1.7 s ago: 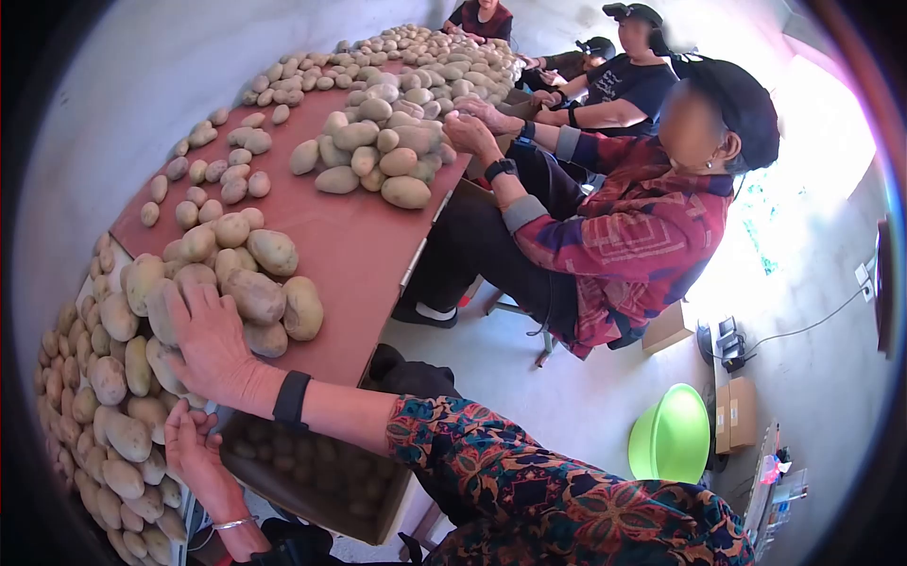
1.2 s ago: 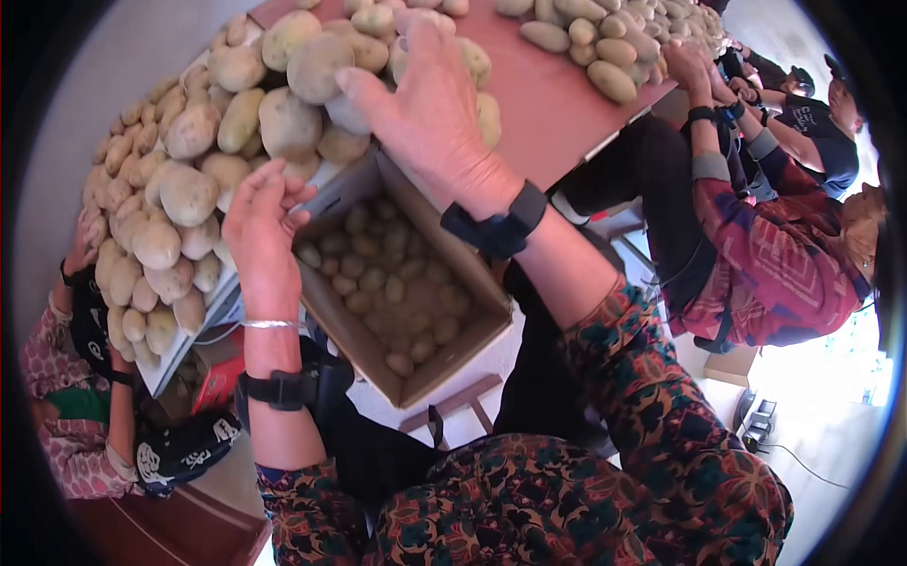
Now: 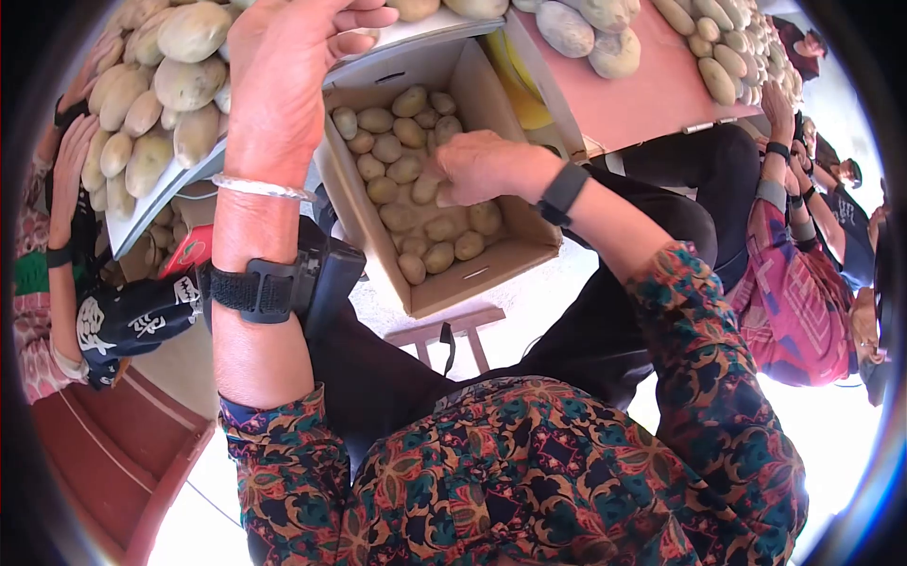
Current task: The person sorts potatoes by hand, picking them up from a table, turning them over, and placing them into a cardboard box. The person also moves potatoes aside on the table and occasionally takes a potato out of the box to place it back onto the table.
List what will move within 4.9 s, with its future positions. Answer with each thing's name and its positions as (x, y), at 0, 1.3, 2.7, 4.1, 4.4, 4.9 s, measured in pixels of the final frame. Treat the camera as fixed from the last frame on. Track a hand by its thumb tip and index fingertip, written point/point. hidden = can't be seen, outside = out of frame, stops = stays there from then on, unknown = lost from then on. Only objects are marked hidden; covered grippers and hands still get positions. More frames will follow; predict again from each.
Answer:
large pale oval potato: hidden hidden (425, 116) outside outside outside
left hand: outside outside (489, 107)/(433, 102) unknown
right hand: (449, 197)/(449, 179) (479, 228)/(484, 220) (569, 122)/(516, 129) (623, 196)/(565, 171) (621, 185)/(560, 166) (579, 183)/(533, 173)

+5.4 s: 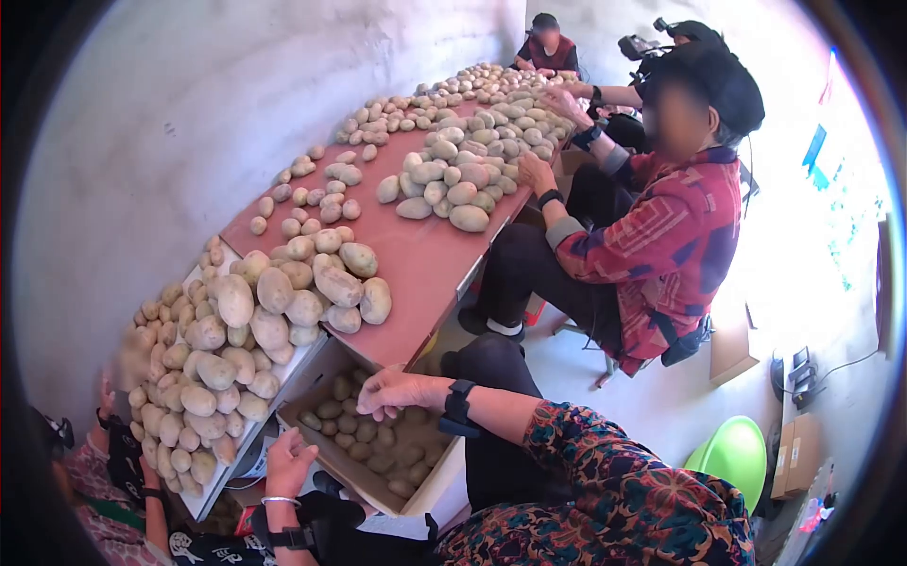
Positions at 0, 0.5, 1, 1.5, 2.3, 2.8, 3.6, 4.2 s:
pale beige potato: hidden hidden hidden (297, 436) (310, 433) (309, 425) (308, 417) (302, 416)
left hand: (315, 451)/(297, 429) (299, 431)/(289, 410) (294, 440)/(280, 420) (294, 437)/(282, 417) (306, 444)/(301, 432) (305, 437)/(301, 423) (309, 428)/(302, 415) (304, 427)/(295, 413)
right hand: (361, 409)/(366, 411) (368, 457)/(372, 451) (408, 453)/(415, 450) (392, 487)/(393, 483) (387, 450)/(396, 453) unknown

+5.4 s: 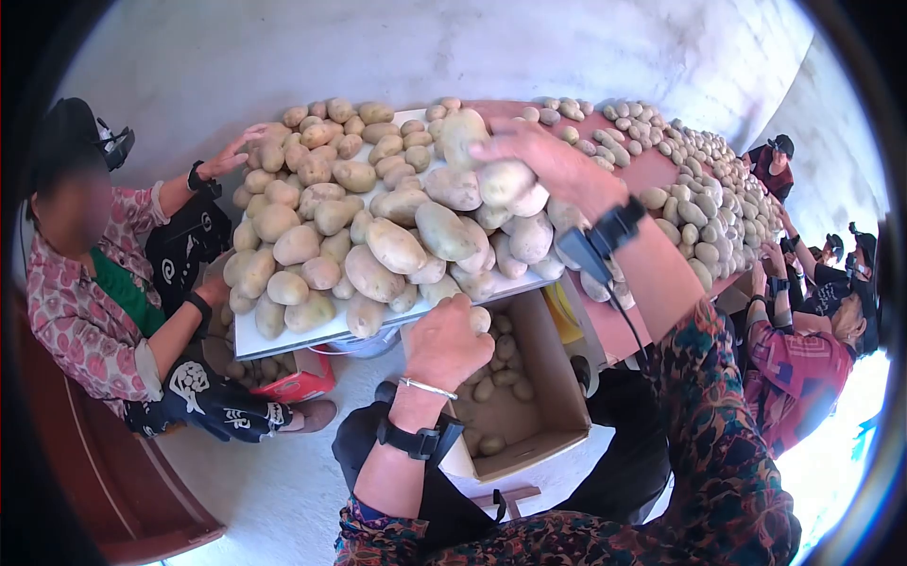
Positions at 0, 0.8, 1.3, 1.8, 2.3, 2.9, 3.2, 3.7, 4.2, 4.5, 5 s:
pale beige potato: (476, 320) (487, 314) (495, 304) (501, 302) (448, 124) (459, 156) hidden hidden hidden hidden hidden
yellowish oblong potato: (463, 139) (473, 110) hidden hidden hidden hidden hidden hidden hidden hidden hidden
left hand: (479, 334)/(466, 315) (496, 328)/(478, 307) (517, 315)/(498, 296) (441, 249)/(508, 255) (495, 269)/(522, 284) (454, 283)/(464, 281) (450, 295)/(450, 289) (452, 298)/(448, 291) (454, 296)/(454, 291) (461, 296)/(461, 292) (465, 292)/(463, 284)
right hand: (475, 147)/(466, 143) (463, 84)/(460, 98) (473, 103)/(483, 105) (518, 322)/(497, 284) (454, 128)/(460, 104) (539, 243)/(540, 222) (516, 382)/(522, 370) (506, 392)/(509, 388) (483, 402)/(484, 397) (486, 423)/(485, 417) (485, 396)/(491, 391)

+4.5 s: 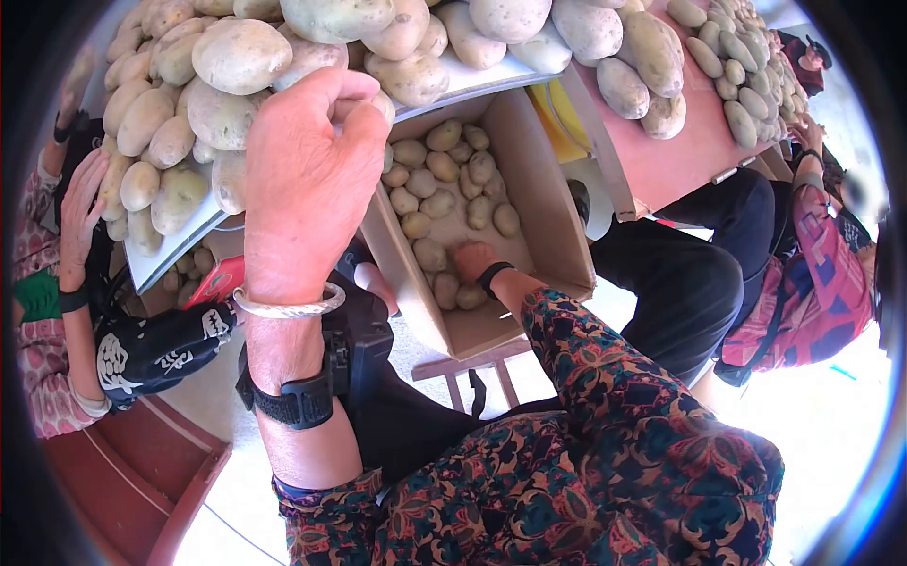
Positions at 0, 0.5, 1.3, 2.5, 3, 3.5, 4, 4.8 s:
right hand: (463, 266)/(461, 258) (458, 233)/(467, 224) (468, 256)/(479, 233) unknown

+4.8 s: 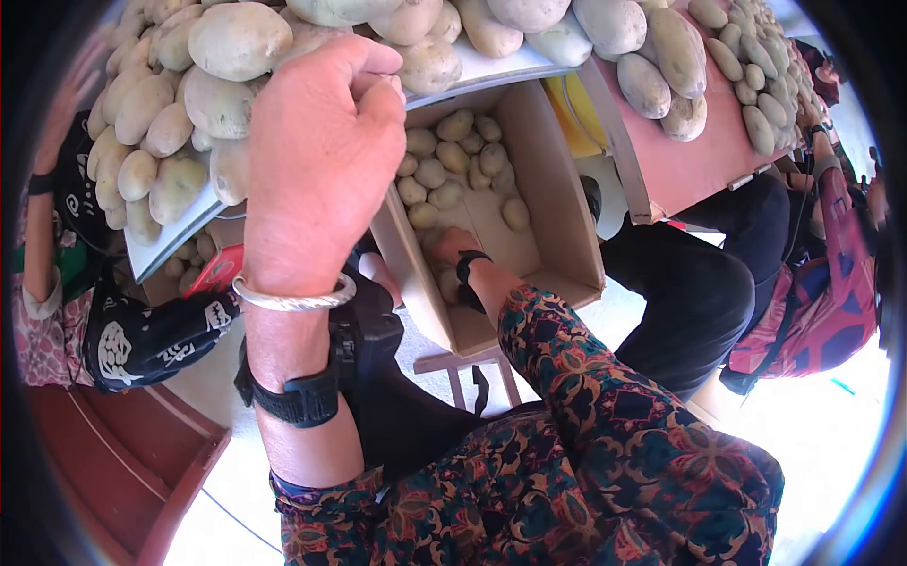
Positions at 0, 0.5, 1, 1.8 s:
smooth cream oval potato: hidden (449, 226) (487, 161) hidden
left hand: (381, 89)/(393, 73) (400, 86)/(397, 71) (373, 101)/(373, 95) (382, 94)/(376, 80)
right hand: (427, 246)/(443, 236) (443, 233)/(455, 226) (536, 208)/(466, 93) unknown

